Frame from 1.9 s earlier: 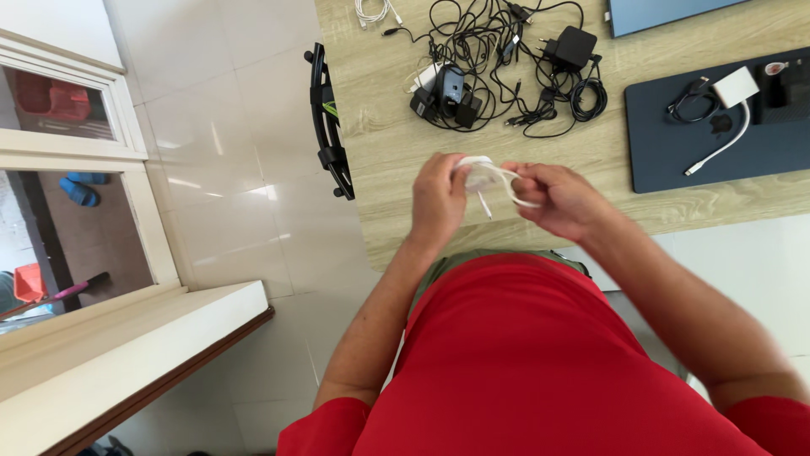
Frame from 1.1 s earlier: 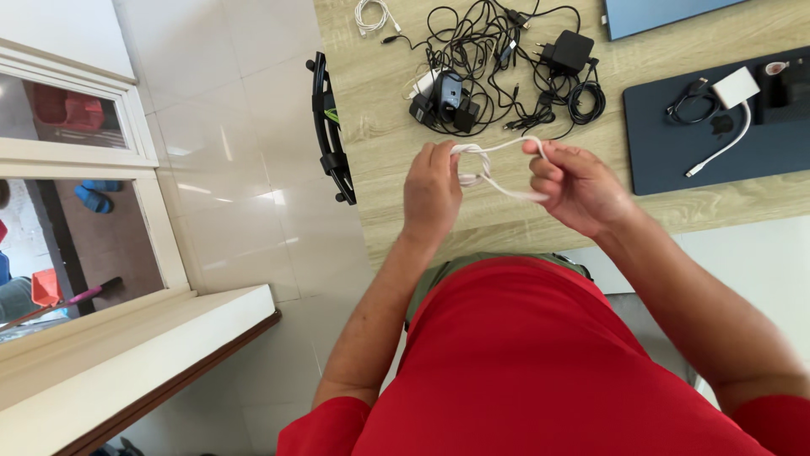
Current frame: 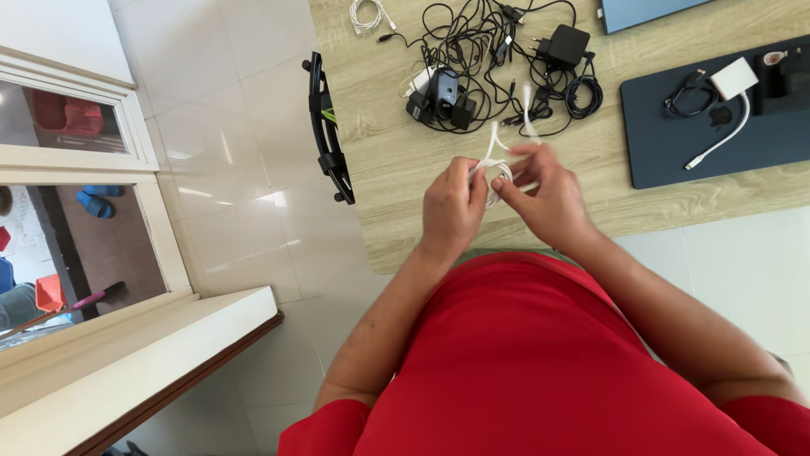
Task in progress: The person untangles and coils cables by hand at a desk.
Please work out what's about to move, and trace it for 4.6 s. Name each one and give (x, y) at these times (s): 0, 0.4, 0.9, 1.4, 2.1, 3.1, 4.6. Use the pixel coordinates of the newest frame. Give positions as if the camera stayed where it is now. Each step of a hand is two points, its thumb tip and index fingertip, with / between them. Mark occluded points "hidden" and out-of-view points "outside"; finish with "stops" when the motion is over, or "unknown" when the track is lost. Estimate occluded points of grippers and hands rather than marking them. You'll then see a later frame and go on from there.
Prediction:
left hand: (483, 171)/(476, 168) (484, 185)/(484, 155) (482, 180)/(488, 174) (480, 176)/(487, 174) (492, 174)/(487, 171) (500, 188)/(490, 176) (481, 177)/(488, 164)
right hand: (497, 178)/(514, 149) (497, 184)/(495, 166) (494, 180)/(509, 163) (496, 168)/(506, 159) (510, 169)/(513, 175) (518, 168)/(513, 164) (503, 184)/(499, 168)

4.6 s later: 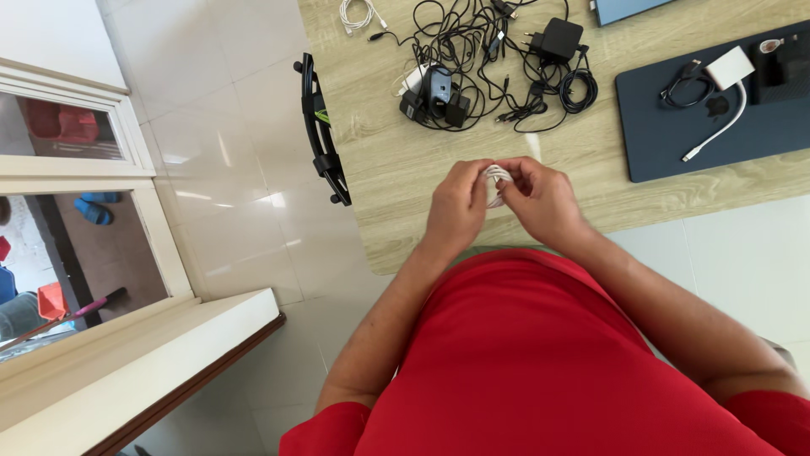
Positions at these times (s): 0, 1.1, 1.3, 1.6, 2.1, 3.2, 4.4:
white coiled cable: (496, 184) (479, 192) (482, 192) (446, 202) (391, 222) (352, 232) (353, 234)
left hand: (479, 176)/(486, 163) (477, 185)/(477, 169) (473, 197)/(481, 186) (440, 199)/(443, 186) (390, 208)/(383, 208) (359, 222)/(362, 217) (361, 226)/(359, 219)
right hand: (502, 183)/(497, 166) (488, 191)/(497, 184) (489, 197)/(502, 195) (469, 199)/(465, 201) (400, 228)/(410, 212) (354, 236)/(347, 236) (364, 222)/(368, 211)

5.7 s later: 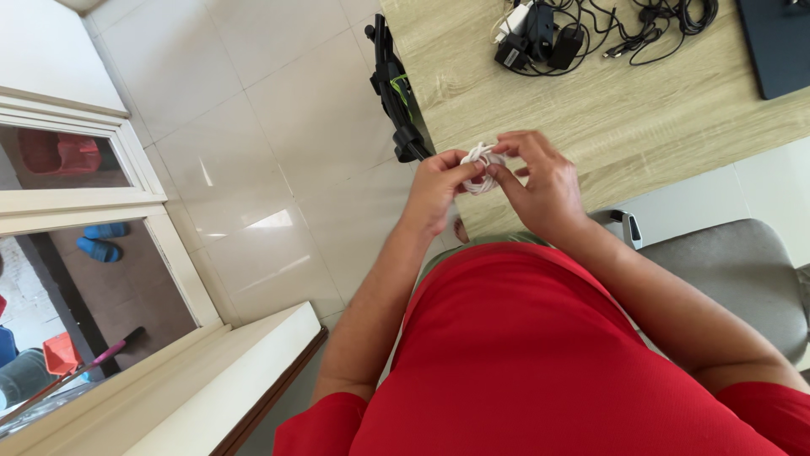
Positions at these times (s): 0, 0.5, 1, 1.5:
right hand: (492, 167)/(500, 151) (495, 171)/(503, 165) (507, 165)/(507, 165) (501, 167)/(517, 157)

